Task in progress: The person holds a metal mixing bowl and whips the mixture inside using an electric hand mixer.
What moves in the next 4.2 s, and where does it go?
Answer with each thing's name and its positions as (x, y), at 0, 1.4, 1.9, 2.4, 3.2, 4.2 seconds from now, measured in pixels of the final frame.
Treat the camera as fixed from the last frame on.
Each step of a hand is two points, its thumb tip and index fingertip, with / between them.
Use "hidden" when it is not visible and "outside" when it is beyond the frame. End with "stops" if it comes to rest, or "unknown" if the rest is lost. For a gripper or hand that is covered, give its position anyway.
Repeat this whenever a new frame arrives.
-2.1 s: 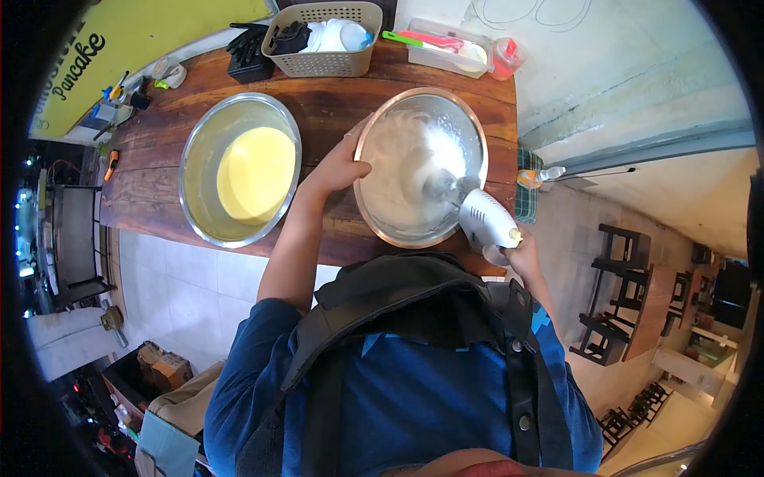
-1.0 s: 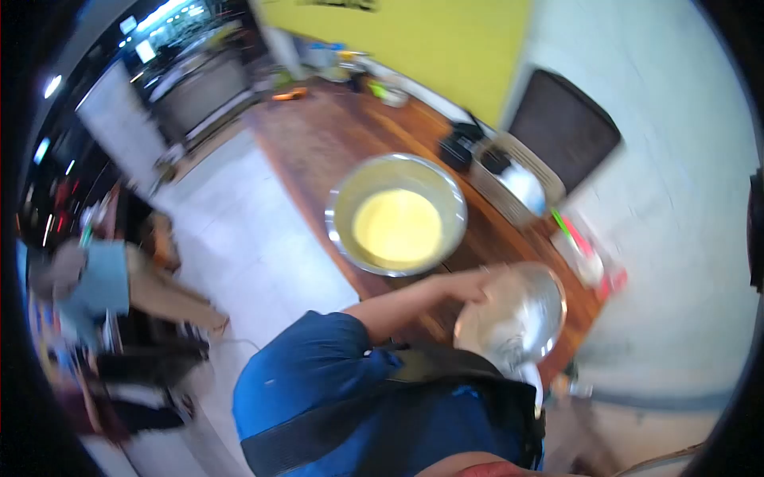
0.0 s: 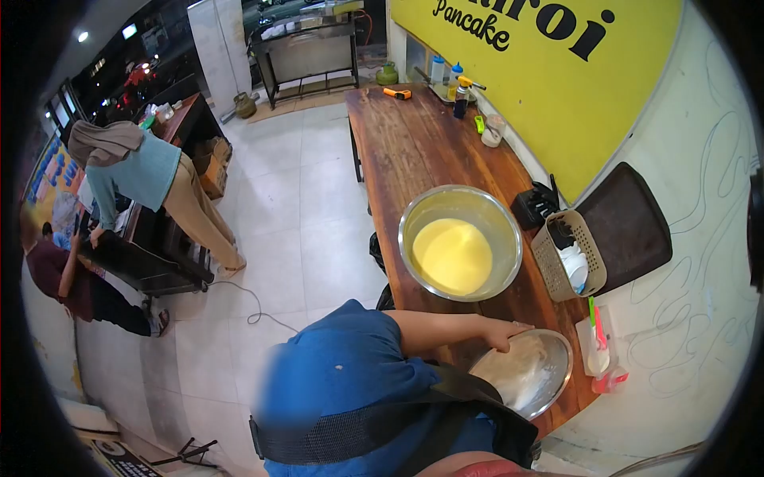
white electric hand mixer: hidden (499, 442) (505, 413) (516, 428) (525, 392) (516, 392)
left hand: (501, 352)/(533, 330) (506, 348)/(535, 331) (508, 352)/(540, 336) (503, 346)/(531, 329) (500, 346)/(525, 331) (489, 347)/(511, 329)
right hand: (509, 411)/(516, 406) (489, 462)/(499, 455) (498, 436)/(514, 428) (512, 447)/(527, 440) (528, 414)/(542, 403) (520, 412)/(536, 404)

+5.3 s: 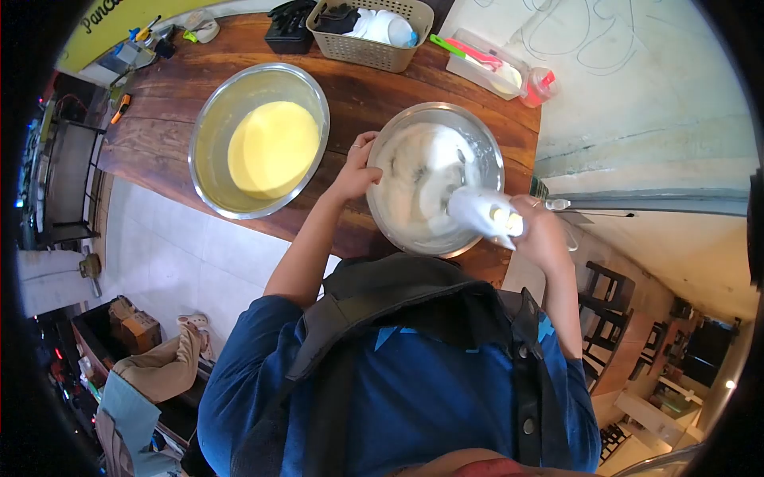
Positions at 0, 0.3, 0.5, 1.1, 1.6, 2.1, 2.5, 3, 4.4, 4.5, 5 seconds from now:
steel bowl of white whipped mixture: (434, 180) (442, 182) (433, 178) (433, 181) (449, 187) (431, 180) (446, 171) (443, 166) (440, 179) (448, 185) (447, 184)
white electric hand mixer: (483, 213) (470, 179) (487, 201) (479, 216) (459, 172) (476, 222) (468, 153) (483, 179) (485, 221) (465, 203) (470, 216)
left hand: (377, 175)/(388, 144) (385, 176)/(397, 143) (377, 179)/(386, 146) (377, 187)/(383, 159) (408, 231)/(400, 203) (366, 172)/(363, 149) (391, 149)/(380, 131) (393, 191)/(386, 159) (385, 183)/(390, 146) (391, 182)/(397, 146) (392, 186)/(393, 153)
right hand: (510, 230)/(511, 205) (498, 202)/(504, 174) (511, 217)/(515, 192) (504, 228)/(506, 211) (473, 184)/(486, 166) (497, 239)/(502, 219) (486, 166)/(494, 148) (510, 201)/(504, 176) (510, 235)/(510, 209) (493, 221)/(496, 197) (495, 230)/(501, 209)

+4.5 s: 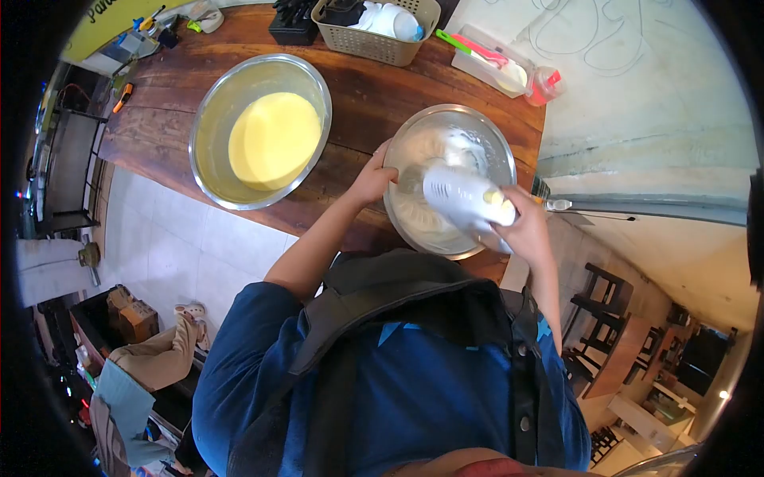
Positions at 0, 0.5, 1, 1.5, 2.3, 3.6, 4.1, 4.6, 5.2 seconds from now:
steel bowl of white whipped mixture: (449, 181) (448, 181) (446, 180) (446, 180) (443, 176) (443, 174) (438, 169) (443, 168) (451, 165)
white electric hand mixer: (466, 200) (470, 213) (461, 177) (476, 180) (440, 196) (493, 197) (499, 196) (503, 177) (494, 235)
steel bowl of yellow batter: (260, 131) (260, 131) (260, 131) (218, 101) (198, 81) stops
left hand: (392, 176)/(399, 140) (392, 180)/(394, 147) (347, 170)/(345, 166) (231, 147)/(248, 135) (392, 187)/(399, 182) (387, 139)/(384, 138) (387, 129)/(380, 127) (399, 129)/(390, 126) (404, 136)/(398, 111)
right hand: (493, 219)/(497, 195) (495, 228)/(502, 207) (478, 192)/(491, 175) (492, 204)/(505, 189) (471, 207)/(474, 183) (518, 214)/(517, 188) (520, 215)/(524, 191) (520, 202)/(530, 180) (494, 261)/(502, 250)

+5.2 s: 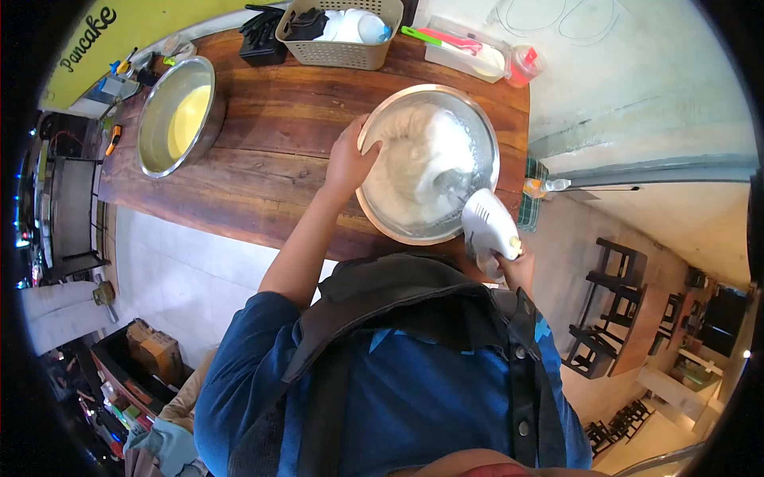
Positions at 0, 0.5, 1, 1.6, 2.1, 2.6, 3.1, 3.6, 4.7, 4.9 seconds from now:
steel bowl of white whipped mixture: (427, 165) (428, 167) (429, 166) (437, 170) (428, 167) (431, 173) (431, 175) (442, 176) (449, 168) (447, 167)
white electric hand mixer: (489, 227) (481, 235) (481, 236) (454, 191) (498, 202) (489, 171) (480, 161) (457, 161) (459, 152) (451, 174)
left hand: (379, 142)/(369, 118) (383, 143)/(371, 115) (382, 146)/(365, 119) (395, 143)/(383, 116) (384, 143)/(373, 124) (385, 145)/(379, 132) (382, 151)/(377, 138) (395, 181)/(372, 153) (399, 166)/(387, 144) (401, 181)/(388, 163)
right hand: (493, 253)/(500, 241) (487, 261)/(493, 244) (489, 261)/(496, 245) (484, 210)/(489, 186) (524, 220)/(526, 198) (514, 191)/(515, 161) (505, 183)/(507, 152) (476, 176)/(485, 155) (481, 162)/(489, 140) (483, 181)/(479, 153)

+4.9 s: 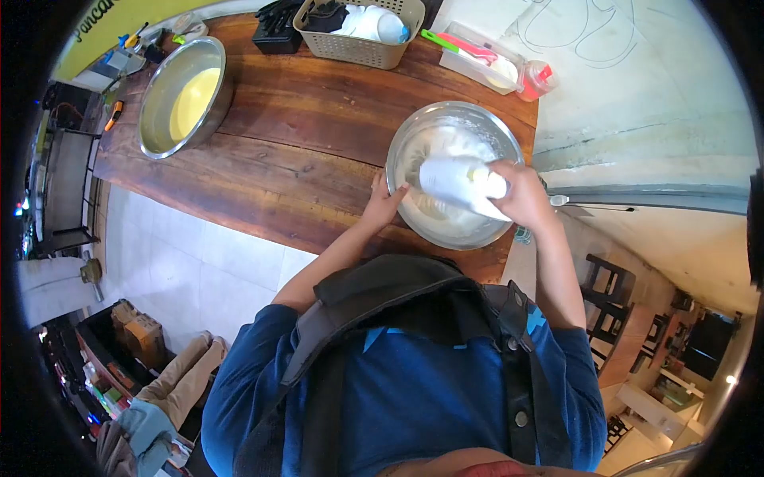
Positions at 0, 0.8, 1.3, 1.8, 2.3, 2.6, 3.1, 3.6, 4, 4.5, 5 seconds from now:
steel bowl of white whipped mixture: (455, 175) (455, 184) (445, 175) (452, 180) (440, 170) (445, 172) stops
white electric hand mixer: (461, 184) (488, 174) (494, 199) (489, 178) (484, 249) (482, 230) (501, 232) (497, 235) (483, 248) (481, 245) (482, 238)
left hand: (407, 185)/(395, 165) (406, 182)/(411, 140) (391, 175)/(397, 130) (401, 174)/(409, 130) (385, 171)/(390, 126) (391, 168)/(401, 124) (392, 168)/(405, 128) (394, 168)/(408, 127) (388, 170)/(398, 129) (390, 169)/(403, 128) (392, 166)/(405, 127)
right hand: (491, 193)/(490, 166) (512, 202)/(516, 172) (516, 221)/(523, 193) (511, 208)/(517, 183) (488, 275)/(496, 263) (487, 257)/(494, 247) (506, 258)/(513, 244) (496, 263)/(504, 251) (487, 275)/(493, 258) (485, 273)/(492, 256) (489, 265)/(495, 249)

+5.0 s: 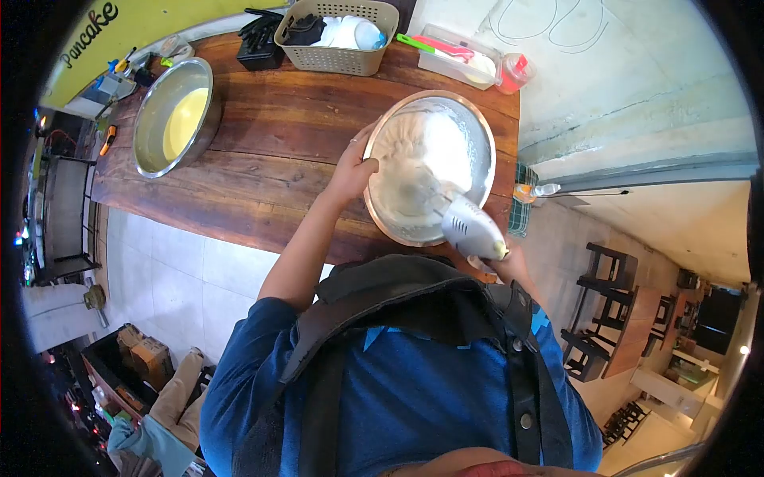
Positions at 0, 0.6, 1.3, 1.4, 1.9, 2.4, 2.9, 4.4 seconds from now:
white electric hand mixer: (473, 230) (460, 177) (452, 209) (451, 181) (466, 196) (454, 181) (443, 191) (425, 170)
left hand: (375, 165)/(385, 127) (380, 168)/(391, 131) (377, 172)/(381, 140) (379, 175)/(384, 140) (373, 175)/(378, 141) (380, 176)/(386, 141) (372, 189)/(372, 152) (388, 216)/(388, 188)
right hand: (482, 256)/(488, 240) (481, 200)/(490, 174) (486, 221)/(477, 192) (482, 200)/(480, 168) (493, 209)/(489, 181) (483, 202)/(479, 175) (463, 202)/(469, 181) (452, 177)/(449, 151)

